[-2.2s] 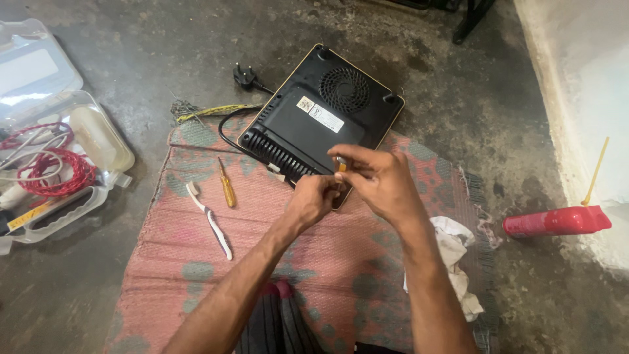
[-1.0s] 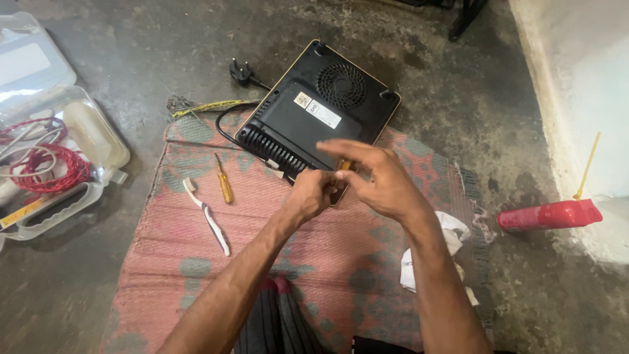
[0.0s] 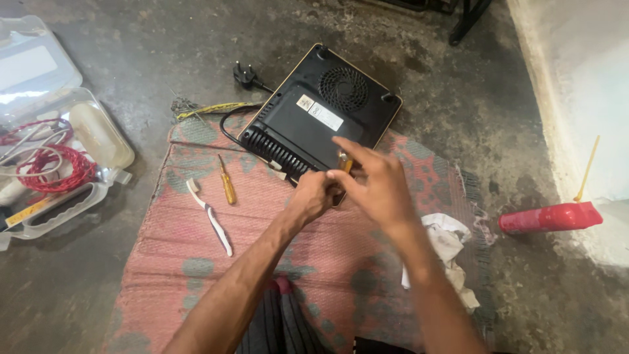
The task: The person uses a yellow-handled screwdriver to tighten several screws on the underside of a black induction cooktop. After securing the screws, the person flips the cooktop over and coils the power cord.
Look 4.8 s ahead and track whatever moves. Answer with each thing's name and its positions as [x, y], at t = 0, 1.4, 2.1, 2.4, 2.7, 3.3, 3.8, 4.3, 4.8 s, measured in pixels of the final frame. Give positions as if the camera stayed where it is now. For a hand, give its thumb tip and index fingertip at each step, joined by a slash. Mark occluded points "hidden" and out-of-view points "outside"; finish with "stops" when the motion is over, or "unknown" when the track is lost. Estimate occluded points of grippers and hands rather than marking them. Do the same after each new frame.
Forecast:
black induction cooktop: [320, 121] [320, 121] [322, 118] [343, 129] [356, 140] [361, 126] [353, 125] [322, 135] [320, 136]
long yellow-handled screwdriver: [345, 171] [381, 167] [322, 187] [342, 189] [370, 191] [376, 188] [382, 183] [382, 170] [383, 145]
left hand: [337, 187]/[336, 189] [315, 161]/[313, 148] [246, 150]/[249, 144] [293, 193]/[290, 185] [336, 223]/[341, 219] [280, 95]/[281, 94] [278, 119]/[271, 114] [258, 175]/[246, 172] [307, 169]/[308, 155]
right hand: [329, 176]/[334, 138] [375, 163]/[380, 154] [333, 170]/[326, 168] [355, 170]/[348, 168] [385, 169]/[374, 170] [397, 180]/[389, 174] [407, 173]/[395, 169] [397, 151]/[385, 155] [388, 136]/[383, 133]

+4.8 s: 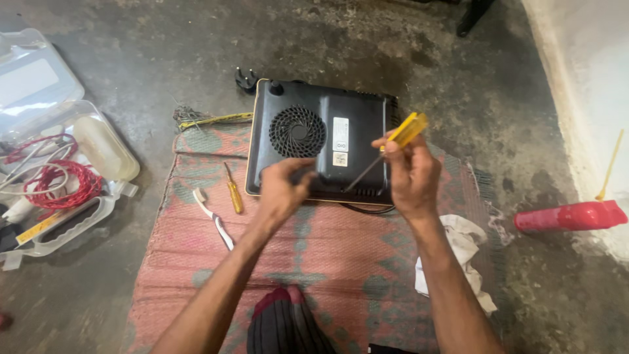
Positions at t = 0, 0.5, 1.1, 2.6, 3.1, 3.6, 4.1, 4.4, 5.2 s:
long yellow-handled screwdriver: [388, 150] [371, 156] [358, 161] [365, 165] [361, 162] stops
left hand: [310, 176]/[311, 160] [337, 180]/[352, 171] [348, 189]/[350, 179] [352, 184]/[356, 171] [357, 172]/[362, 165] [355, 171]/[360, 161] [347, 172]/[354, 164] [348, 174]/[356, 166] [352, 173]/[355, 169]
right hand: [393, 141]/[388, 137] [368, 151]/[370, 143] [355, 160]/[365, 143] [351, 166]/[364, 146] [354, 166]/[366, 148] [356, 166]/[370, 146] [353, 168]/[369, 150] [345, 169]/[355, 146] [354, 173]/[353, 146]

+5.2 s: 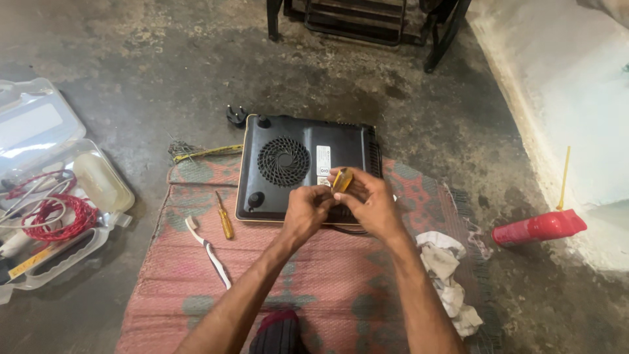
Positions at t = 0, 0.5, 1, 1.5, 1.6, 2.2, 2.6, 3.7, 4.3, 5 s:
right hand: [334, 198]/[332, 173] [333, 198]/[335, 169] [329, 202]/[333, 173] [327, 195]/[342, 177] [327, 203]/[336, 176] [327, 199]/[330, 169] [329, 195]/[337, 175] [333, 195]/[342, 176] stops

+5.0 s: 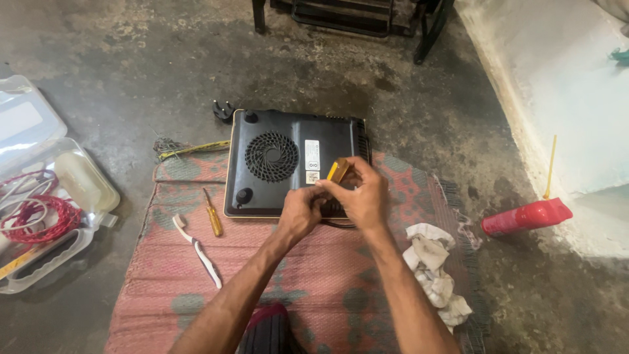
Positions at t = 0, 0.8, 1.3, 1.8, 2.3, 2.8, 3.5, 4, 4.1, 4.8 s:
right hand: [323, 182]/[336, 166] [320, 187]/[332, 166] [324, 184]/[336, 166] [322, 184]/[325, 165] [325, 185]/[323, 163] [322, 191]/[325, 159] [319, 189]/[314, 158] [316, 190]/[324, 160] [321, 189]/[324, 155] [322, 186]/[319, 160]

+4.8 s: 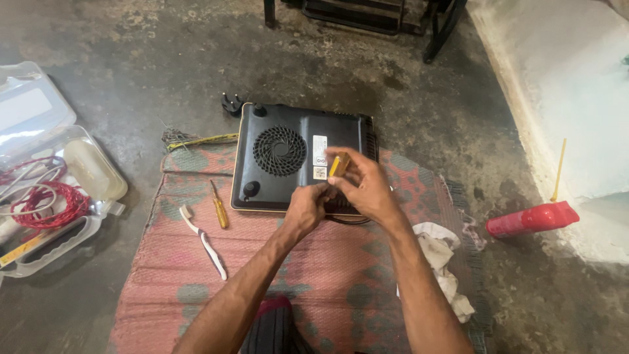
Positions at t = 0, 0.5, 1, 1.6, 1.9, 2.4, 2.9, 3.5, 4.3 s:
right hand: [329, 181]/[327, 156] [324, 178]/[347, 170] [328, 175]/[348, 165] [324, 179]/[332, 164] [319, 183]/[332, 159] [327, 177]/[339, 163] [326, 181]/[325, 159] [328, 179]/[336, 167] [322, 186]/[331, 158]

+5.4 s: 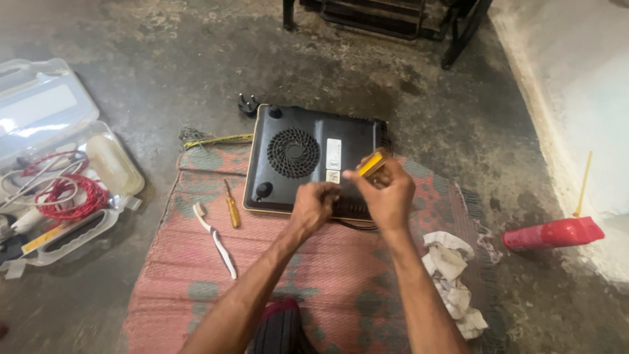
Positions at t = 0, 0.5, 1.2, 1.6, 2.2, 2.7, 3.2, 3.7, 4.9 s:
black induction cooktop: [316, 161] [318, 161] [338, 161] stops
long yellow-handled screwdriver: [360, 174] [341, 170] [349, 174] [360, 177] [341, 191] [327, 197] [330, 199] [335, 195] [331, 193]
left hand: [331, 195]/[340, 188] [247, 176]/[245, 170] [294, 215]/[285, 213] [303, 211]/[291, 205] [331, 215]/[331, 206] [323, 216]/[325, 208] stops
right hand: [349, 174]/[364, 163] [333, 172]/[333, 168] [341, 178]/[341, 173] [353, 186]/[353, 178] [333, 200]/[337, 189] [324, 202]/[328, 187] [321, 202]/[332, 185] [321, 194]/[340, 182] [320, 195]/[332, 174]

